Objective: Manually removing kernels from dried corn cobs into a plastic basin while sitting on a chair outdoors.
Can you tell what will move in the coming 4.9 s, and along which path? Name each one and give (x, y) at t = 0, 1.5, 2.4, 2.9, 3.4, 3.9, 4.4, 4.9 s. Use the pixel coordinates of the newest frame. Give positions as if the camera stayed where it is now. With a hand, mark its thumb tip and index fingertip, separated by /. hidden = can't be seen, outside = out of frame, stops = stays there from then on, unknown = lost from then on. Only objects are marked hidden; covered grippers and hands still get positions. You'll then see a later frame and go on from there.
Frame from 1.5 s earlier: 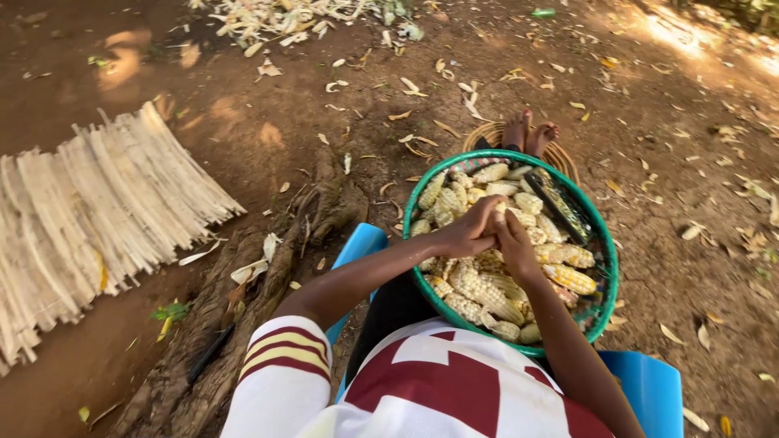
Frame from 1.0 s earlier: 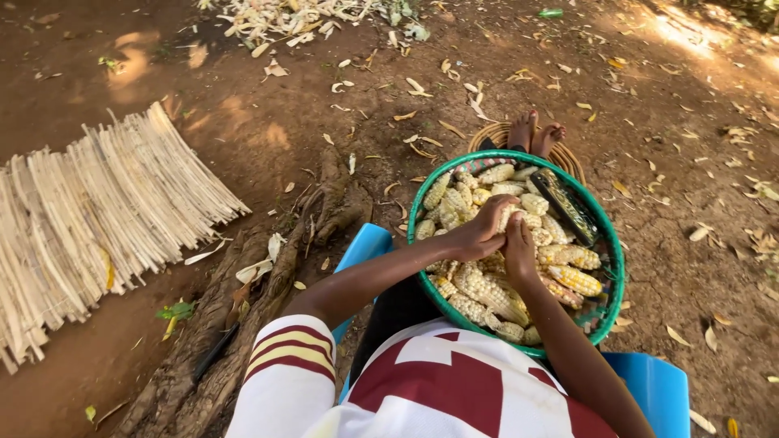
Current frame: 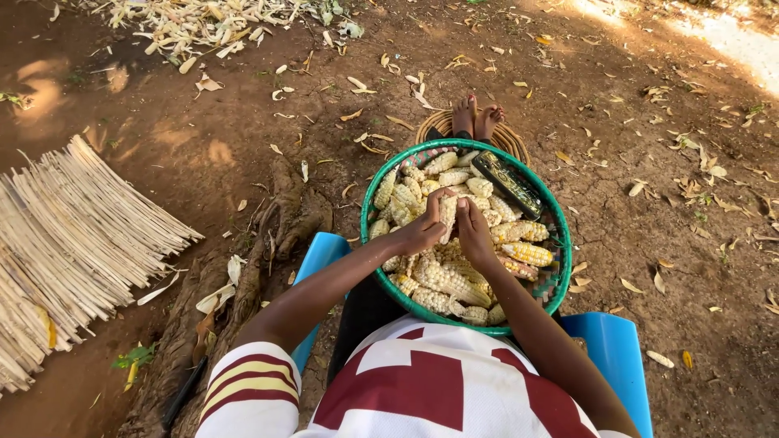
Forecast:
right hand: (464, 202)/(450, 216) (450, 203)/(442, 190) (454, 220)/(448, 200) (453, 203)/(441, 189) (460, 215)/(443, 203) (450, 206)/(447, 195) (449, 210)/(444, 195) (459, 203)/(445, 191)

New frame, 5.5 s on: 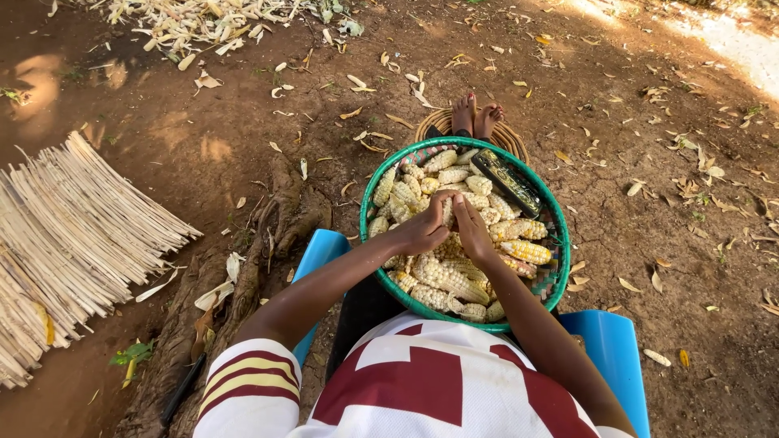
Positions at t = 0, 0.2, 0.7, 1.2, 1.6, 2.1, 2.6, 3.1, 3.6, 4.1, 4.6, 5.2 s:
pale corn cob: (448, 211) (453, 214) (447, 203) (447, 194) (450, 202) (454, 186) (447, 181) (438, 158) hidden hidden hidden hidden
left hand: (451, 228)/(447, 186) (452, 231)/(452, 192) (442, 216)/(446, 184) (443, 212)/(451, 170) (448, 217)/(452, 178) (442, 198)/(445, 166) (430, 192)/(433, 171) (430, 171)/(431, 150) (378, 118)/(365, 88) (465, 432)/(521, 396) (589, 289)/(605, 275) unknown
right hand: (459, 197)/(450, 190) (470, 191)/(455, 195) (462, 197)/(445, 201) (446, 202)/(442, 203) (465, 190)/(448, 203) (464, 191)/(462, 187) (478, 188)/(469, 197) (472, 190)/(467, 193) (467, 196)/(466, 198) (455, 205)/(457, 203) (456, 200)/(457, 197) (453, 211)/(454, 205)

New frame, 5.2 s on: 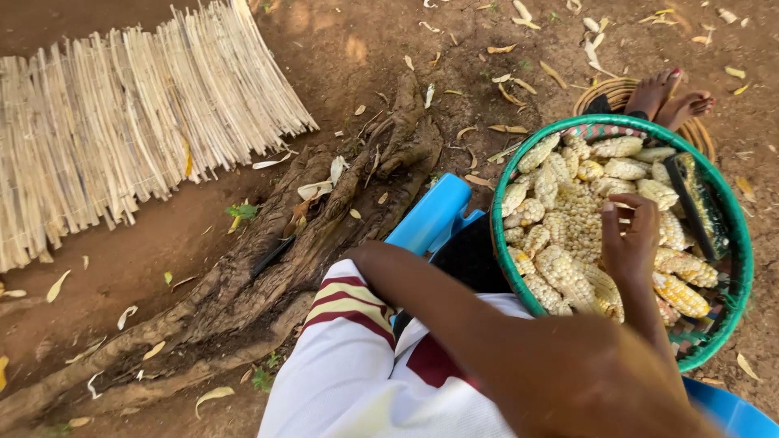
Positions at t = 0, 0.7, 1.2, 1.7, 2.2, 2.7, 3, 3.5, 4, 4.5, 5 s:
short white corn cob: hidden hidden (585, 193) (602, 201) (622, 203) (618, 208) (618, 204) (617, 197) (613, 196) (615, 205) (610, 205)
right hand: (613, 204)/(617, 198) (601, 194)/(610, 178) (605, 199)/(607, 187) (619, 198)/(602, 200) (646, 189)/(618, 218) (651, 200)/(618, 216) (648, 199)/(608, 226) (624, 203)/(603, 212) (631, 206)/(614, 199) (647, 197)/(614, 211) (640, 189)/(607, 200)

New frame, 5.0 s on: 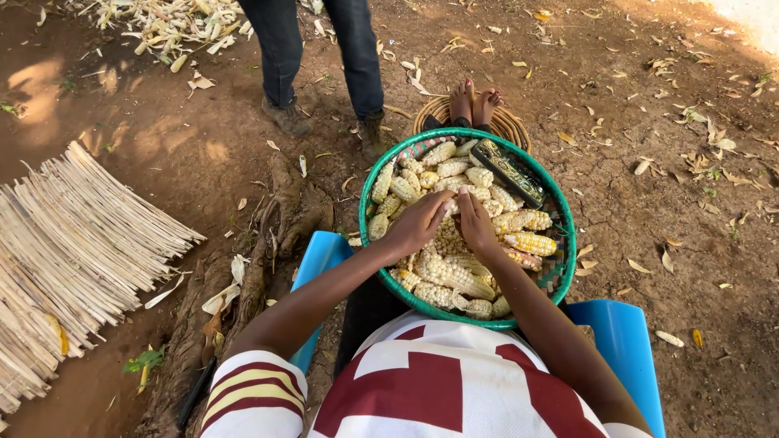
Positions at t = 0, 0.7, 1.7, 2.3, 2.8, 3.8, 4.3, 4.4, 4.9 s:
short white corn cob: (452, 206) (449, 206) (437, 213) (438, 214) (439, 215) (440, 214) hidden hidden hidden
red cloth bag: hidden hidden (242, 7) (242, 7) (255, 37) (305, 90) (343, 143) (335, 195) (345, 277)
left hand: (446, 206)/(456, 187) (444, 203)/(443, 180) (262, 106)/(235, 105) (273, 62)/(195, 52) (278, 70)/(214, 63) (272, 66)/(274, 73) (264, 120)/(282, 144) (291, 157)/(301, 186) (319, 209)/(346, 206)
right hand: (464, 186)/(452, 202) (463, 185)/(453, 204) (448, 211)/(453, 199) (449, 209)/(460, 188) (448, 210)/(459, 190) (447, 201)/(448, 203) (439, 208)/(437, 196) (422, 219)/(419, 195) (421, 311)/(417, 309)

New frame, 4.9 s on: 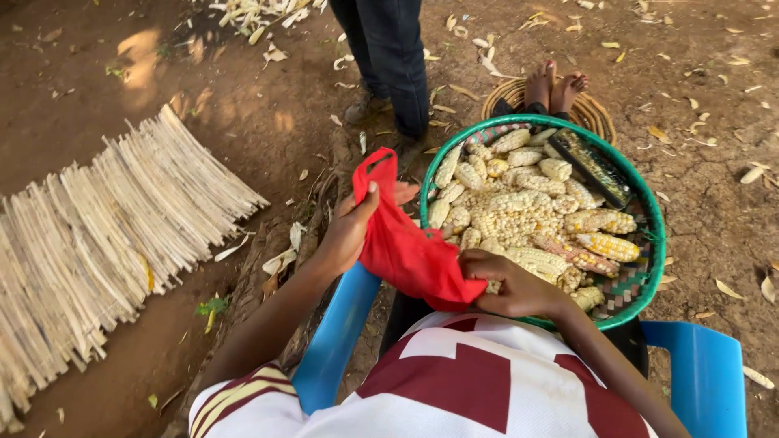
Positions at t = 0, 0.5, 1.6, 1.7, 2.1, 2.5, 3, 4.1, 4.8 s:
red cloth bag: (408, 249) (415, 257) (397, 280) (397, 280) (409, 283) (402, 283) (395, 281) (405, 277) (415, 275)
clear plastic packet of peanuts: hidden hidden (403, 265) (403, 264) (416, 267) (414, 263) (406, 248) hidden hidden
left hand: (385, 180)/(410, 180) (410, 212)/(413, 194) (362, 266)/(359, 264) (362, 272)/(354, 267) (382, 285)/(369, 261) (387, 266)/(388, 248) (404, 278)/(404, 260) (389, 257)/(410, 244) (411, 248)/(414, 256)
right hand: (474, 296)/(471, 294) (436, 254)/(425, 243) (432, 278)/(421, 255) (432, 279)/(422, 256) (443, 258)/(433, 251) (428, 251)/(424, 248) (415, 255)/(420, 248) (442, 272)/(419, 263) (441, 261)/(441, 250)

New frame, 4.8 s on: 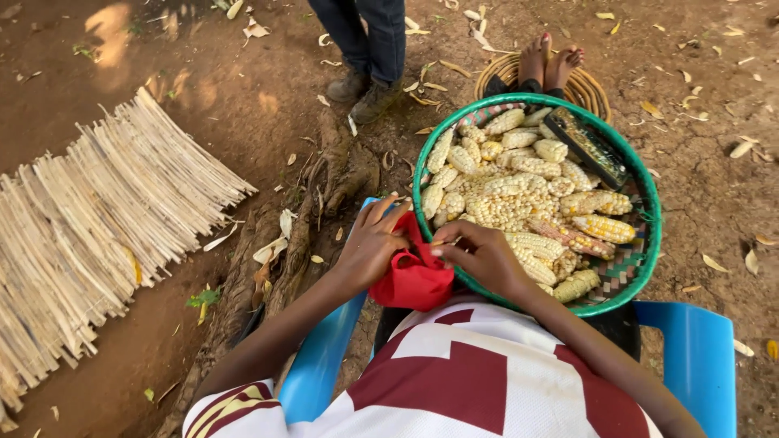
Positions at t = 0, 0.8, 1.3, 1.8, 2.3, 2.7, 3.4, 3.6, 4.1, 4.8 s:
red cloth bag: (411, 268) (419, 273) (422, 267) (412, 246) (405, 264) (406, 271) (405, 271) (406, 271) (405, 283) (405, 283)
clear plastic packet of peanuts: hidden (398, 244) (385, 247) (385, 247) (385, 247) (393, 253) (396, 249) (399, 249) (398, 261) (398, 261)
left hand: (405, 238)/(409, 245) (420, 222)/(431, 211) (515, 428)/(561, 417) (451, 300)/(442, 261) (406, 336)/(423, 322) (393, 305)/(394, 309) (401, 277)/(394, 289) (401, 282)/(395, 290) (443, 206)/(440, 207) (497, 179)/(505, 155)
right hand: (437, 251)/(437, 240) outside (611, 214)/(594, 225) (566, 204)/(562, 208) (469, 249)/(455, 241) (427, 275)/(416, 275) (427, 273)/(423, 271) (425, 273)/(424, 273) (494, 202)/(490, 191) (513, 172)/(513, 161)

